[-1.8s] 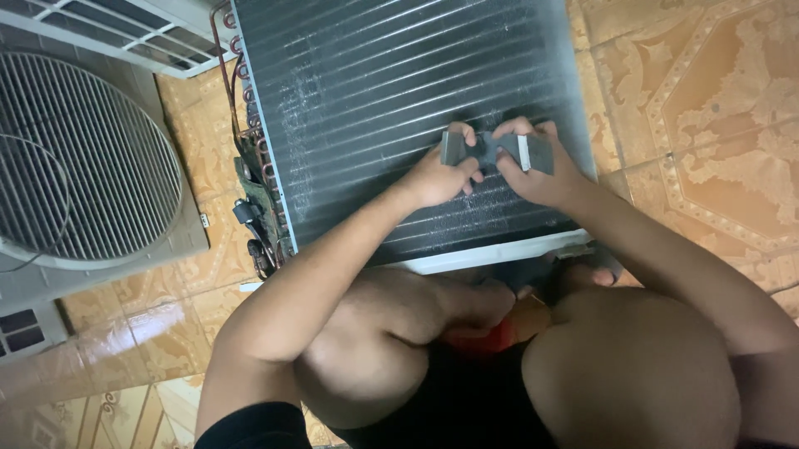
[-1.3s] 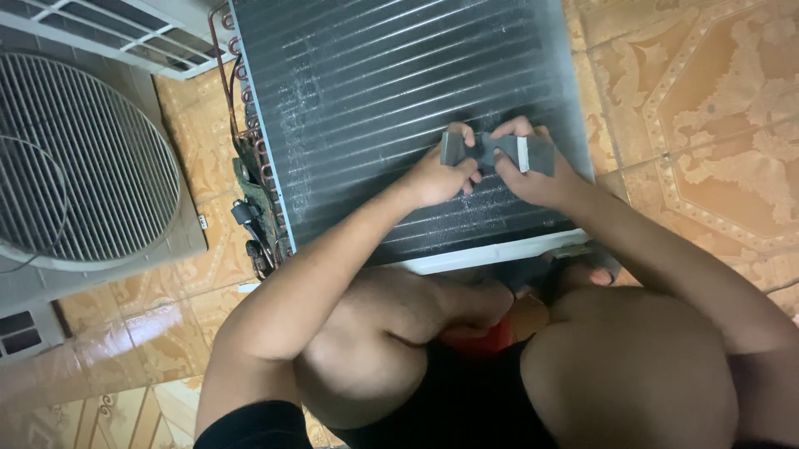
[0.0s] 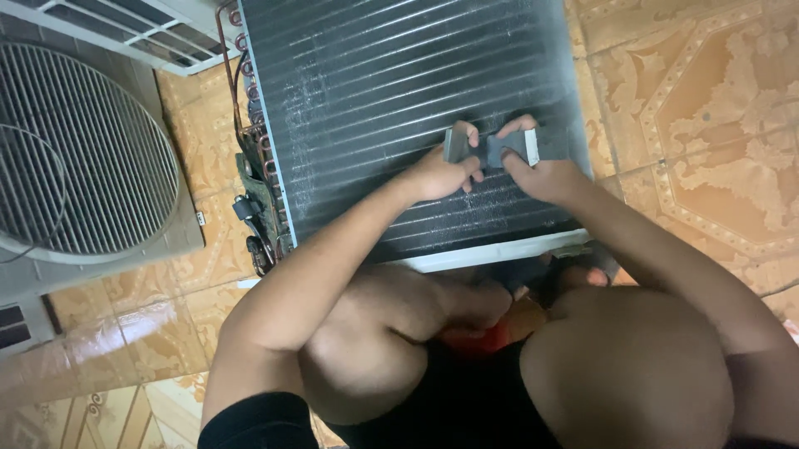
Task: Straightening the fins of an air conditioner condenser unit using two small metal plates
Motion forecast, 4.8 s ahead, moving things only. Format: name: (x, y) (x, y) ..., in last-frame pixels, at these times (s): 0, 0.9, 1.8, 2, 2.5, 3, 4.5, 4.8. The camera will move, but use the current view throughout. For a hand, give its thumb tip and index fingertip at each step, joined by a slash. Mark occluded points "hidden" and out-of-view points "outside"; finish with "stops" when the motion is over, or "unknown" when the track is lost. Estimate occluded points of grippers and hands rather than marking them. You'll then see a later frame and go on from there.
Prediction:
right hand: (508, 147)/(497, 134) (502, 151)/(494, 140) (498, 138)/(493, 123) (505, 144)/(492, 121) (500, 139)/(488, 126) (503, 149)/(503, 141) (483, 131)/(489, 141) (501, 137)/(489, 121)

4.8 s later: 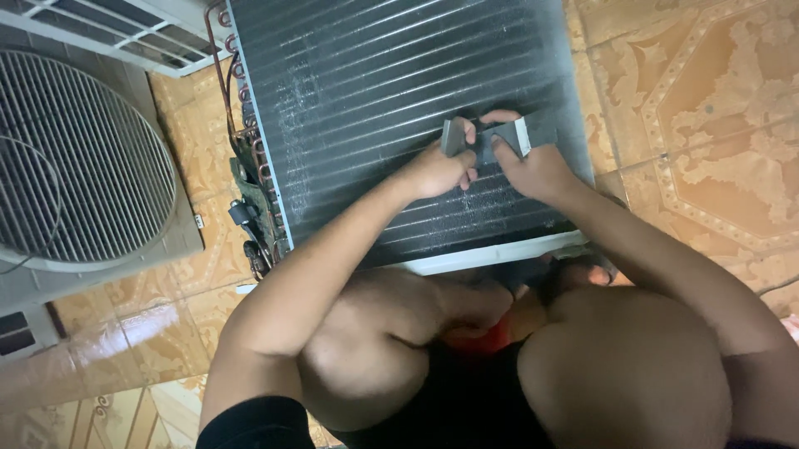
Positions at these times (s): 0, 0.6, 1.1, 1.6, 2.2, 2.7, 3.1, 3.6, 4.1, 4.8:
small gray metal plate: (456, 138) (458, 138) (460, 139) (457, 143) (456, 143) (456, 142) (457, 142) (460, 147) (462, 152) (468, 161)
gray metal plate with white band: (519, 137) (522, 137) (517, 139) (520, 140) (519, 142) (519, 142) (519, 144) (519, 145) (521, 153) (524, 165)
left hand: (476, 153)/(479, 152) (472, 152)/(478, 142) (473, 154)/(477, 140) (475, 160)/(477, 150) (474, 161)/(477, 148) (474, 160)/(479, 152) (474, 159)/(478, 147) (475, 166)/(478, 153) (477, 171)/(481, 158) (484, 182)/(485, 169)
right hand: (498, 138)/(484, 122) (497, 136)/(485, 117) (492, 142)/(478, 126) (491, 148)/(490, 125) (513, 131)/(489, 124) (507, 143)/(512, 161) (509, 135)/(493, 132) (506, 139)/(490, 143) (498, 148)/(491, 148) (507, 170)/(497, 167)

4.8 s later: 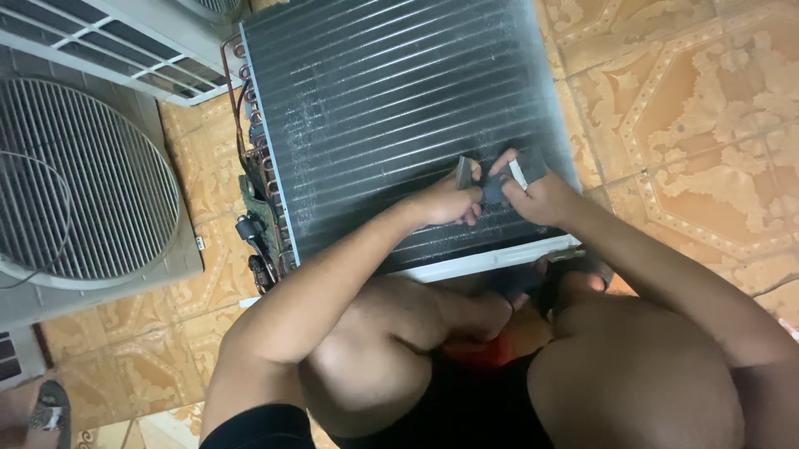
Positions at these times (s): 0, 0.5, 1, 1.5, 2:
small gray metal plate: (466, 173) (467, 178) (468, 170) (459, 161) (437, 142)
gray metal plate with white band: (517, 175) (517, 189) (518, 185) (510, 168) (505, 141)
left hand: (481, 192)/(481, 181) (484, 198)/(484, 188) (484, 193)/(485, 183) (477, 180)/(482, 177) (454, 150)/(455, 138)
right hand: (502, 179)/(492, 177) (504, 197)/(496, 195) (506, 188)/(499, 186) (496, 169)/(490, 165) (492, 137)/(484, 131)

